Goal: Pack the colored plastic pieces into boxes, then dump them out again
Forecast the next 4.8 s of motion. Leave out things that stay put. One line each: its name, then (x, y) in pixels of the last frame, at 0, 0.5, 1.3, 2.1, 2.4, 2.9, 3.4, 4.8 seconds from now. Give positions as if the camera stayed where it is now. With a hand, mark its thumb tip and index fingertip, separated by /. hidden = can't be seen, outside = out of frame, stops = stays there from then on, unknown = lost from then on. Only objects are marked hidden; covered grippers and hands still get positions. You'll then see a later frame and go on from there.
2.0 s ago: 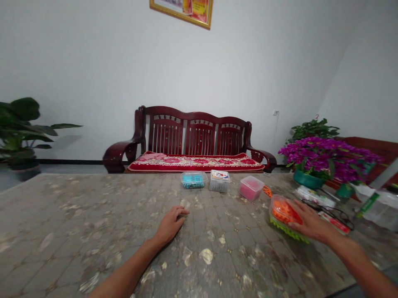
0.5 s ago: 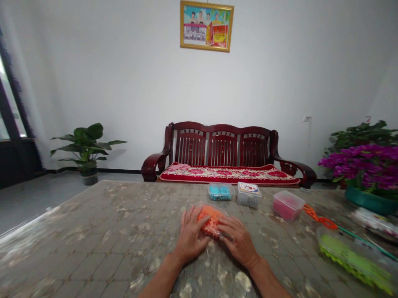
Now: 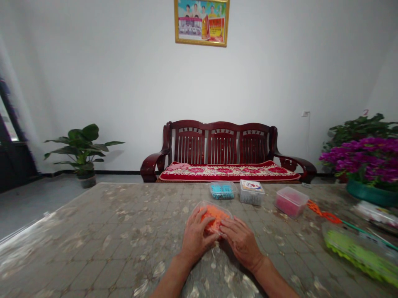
clear plastic box: (210, 224) (211, 227) (217, 228) (201, 207) (196, 202) (198, 207) (194, 205) hidden
clear plastic lid: (210, 214) (211, 213) (225, 198) (226, 198) (224, 200) (223, 200) (224, 198) (219, 206)
orange plastic pieces: (213, 219) (214, 223) (226, 225) (216, 206) (210, 199) (217, 223) (214, 232) (214, 232)
left hand: (216, 234)/(214, 220) (208, 225)/(207, 212) (202, 215)/(203, 212) (194, 200)/(192, 194) (187, 200)/(186, 190) (188, 210)/(186, 192) (180, 203)/(181, 191) unknown
right hand: (224, 233)/(218, 230) (222, 219)/(218, 222) (237, 211)/(235, 212) (239, 206)/(236, 208) (238, 206)/(236, 209) (234, 209)/(232, 211) (231, 212)/(229, 212) (239, 219)/(231, 218)

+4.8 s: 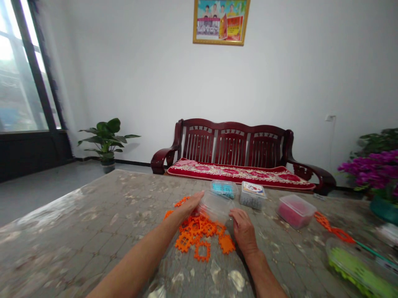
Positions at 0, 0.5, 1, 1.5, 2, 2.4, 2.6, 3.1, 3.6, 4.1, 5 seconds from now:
clear plastic box: hidden (233, 211) (243, 221) (244, 224) (245, 223) (242, 219) (249, 225) (284, 236) (284, 236) (284, 236) (291, 238)
clear plastic lid: (218, 204) (233, 204) (243, 213) (244, 216) (245, 216) (242, 212) (251, 218) (285, 228) (284, 229) (284, 229) (293, 231)
orange plastic pieces: (199, 229) (199, 229) (199, 229) (199, 229) (199, 229) (186, 221) (186, 219) (181, 208) stops
clear plastic box: (363, 272) (363, 272) (363, 272) (363, 272) (363, 272) (363, 272) (363, 272) (363, 272) (371, 276) (351, 249) (221, 249)
clear plastic lid: (365, 261) (365, 261) (365, 261) (365, 261) (365, 261) (365, 261) (365, 261) (365, 261) (374, 266) (354, 240) (221, 241)
green plastic pieces: (361, 273) (361, 273) (361, 273) (361, 273) (361, 273) (361, 273) (361, 273) (361, 273) (360, 271) (344, 245) (222, 249)
right hand: (235, 220)/(226, 217) (254, 207)/(249, 202) unknown

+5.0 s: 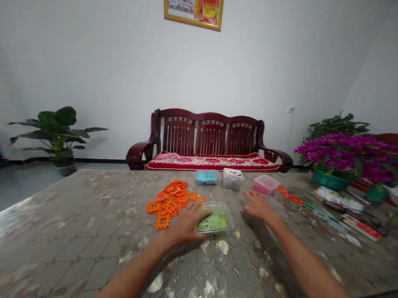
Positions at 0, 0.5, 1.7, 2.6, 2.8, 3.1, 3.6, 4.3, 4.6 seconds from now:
clear plastic box: (262, 208) (290, 219) stops
clear plastic lid: (264, 202) (291, 213) stops
clear plastic box: (213, 221) (205, 216) (201, 214) (198, 215) (196, 214) (196, 214) (203, 220) (200, 219) (200, 212)
clear plastic lid: (213, 214) (205, 210) (201, 207) (198, 207) (196, 205) (195, 204) (209, 188) (236, 200) (235, 201)
green plastic pieces: (213, 221) (204, 217) (200, 215) (197, 215) (196, 213) (196, 212) (203, 219) (200, 217) (199, 210)
left hand: (202, 237)/(211, 213) (196, 233)/(202, 207) (203, 228)/(203, 208) (196, 216)/(194, 198) (198, 219)/(193, 198) (196, 216)/(187, 197) (187, 213)/(183, 199) (182, 208)/(183, 203) (180, 206)/(184, 203)
right hand: (247, 206)/(243, 194) (234, 225)/(227, 204) (213, 221)/(204, 216) (211, 213)/(205, 212) (207, 216)/(203, 215) (208, 214)/(204, 214) (222, 197)/(216, 195) (239, 210)/(234, 202) (216, 206)/(210, 207)

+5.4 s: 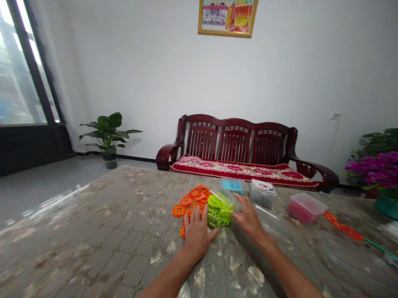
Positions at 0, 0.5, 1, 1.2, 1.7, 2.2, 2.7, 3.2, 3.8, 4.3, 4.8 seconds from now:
clear plastic box: (223, 207) (235, 194) (238, 210) (233, 225) (238, 237) (246, 242) (249, 263) (250, 252) (245, 251) stops
clear plastic lid: (269, 221) (269, 221) (269, 221) (269, 221) (267, 222) (266, 218) (263, 213) (253, 223) (245, 239) (242, 242) (242, 242)
left hand: (213, 227)/(205, 206) (218, 235)/(223, 215) (194, 221)/(202, 202) (194, 217)/(203, 200) (232, 257)/(234, 230) (237, 259)/(234, 258) (245, 282)/(234, 274) (238, 262)/(232, 236) (240, 285)/(235, 224) (240, 272)/(237, 229) (235, 263)/(237, 231)
right hand: (234, 213)/(233, 195) (239, 207)/(245, 193) (257, 207)/(252, 207) (254, 209)/(245, 214) (265, 226)/(262, 222) (269, 215)/(264, 215) (282, 208)/(274, 205) (267, 219)/(260, 215) (259, 231)/(255, 216) (249, 245)/(243, 225) (248, 244)/(243, 228)

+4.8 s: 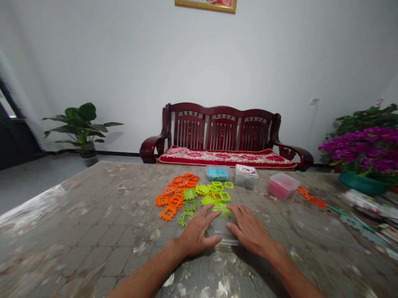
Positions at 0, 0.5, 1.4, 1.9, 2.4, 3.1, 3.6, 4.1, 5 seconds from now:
clear plastic box: (224, 229) (231, 229) (317, 221) (319, 215) stops
clear plastic lid: (224, 222) (231, 222) (319, 213) (321, 208) stops
green plastic pieces: (206, 197) (206, 197) (206, 197) (206, 197) (207, 196) (198, 194) (193, 192) (183, 196) (192, 196)
clear plastic box: (218, 175) (218, 175) (218, 175) (218, 175) (218, 175) (216, 174) (210, 185) (215, 192) (216, 193)
clear plastic lid: (218, 170) (218, 170) (218, 170) (218, 170) (218, 170) (217, 169) (210, 179) (215, 187) (218, 185)
blue plastic pieces: (218, 174) (218, 174) (218, 174) (218, 174) (218, 174) (215, 174) (209, 183) (214, 191) (216, 191)
left hand: (217, 240)/(220, 213) (215, 229)/(217, 208) (213, 225)/(220, 215) (213, 227)/(221, 218) (212, 233)/(220, 212) (197, 213)/(202, 203) (189, 207)/(197, 198) (199, 207)/(207, 197) (220, 199)/(218, 193)
right hand: (229, 223)/(226, 209) (234, 243)/(225, 234) (326, 224)/(314, 217) (277, 211)/(270, 201) (217, 190)/(218, 184) (224, 181)/(220, 175) (216, 189)/(213, 190) (230, 204)/(222, 195) (225, 195)/(221, 198)

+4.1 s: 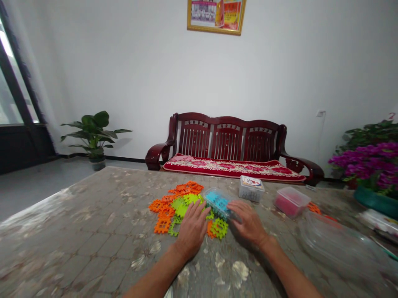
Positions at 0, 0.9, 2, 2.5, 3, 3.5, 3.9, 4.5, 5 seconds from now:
green plastic pieces: (187, 209) (197, 210) (197, 210) (197, 210) (197, 210) (197, 210) (197, 210) (190, 213) (181, 211)
clear plastic box: (219, 205) (220, 206) (227, 214) (217, 198) (222, 200) (224, 201) (234, 195) (251, 195) (234, 211)
clear plastic lid: (220, 199) (224, 198) (256, 204) (269, 216) stops
blue plastic pieces: (218, 204) (220, 204) (226, 211) (217, 197) (220, 210) (225, 221) (222, 214) (213, 203) (212, 206)
left hand: (202, 221)/(211, 210) (224, 212)/(222, 206) (216, 197)/(212, 193) (203, 192)/(203, 190) (203, 197)/(203, 195) (213, 232)/(216, 215) (221, 236)/(223, 217) (199, 201)/(203, 195) (216, 204)/(214, 194)
right hand: (235, 219)/(227, 209) (229, 209)/(226, 211) (261, 219)/(252, 211) (243, 211)/(240, 206) (236, 205)/(232, 202) (242, 203)/(240, 194) (249, 202)/(247, 196) (260, 204)/(257, 201) (249, 208)/(246, 213)

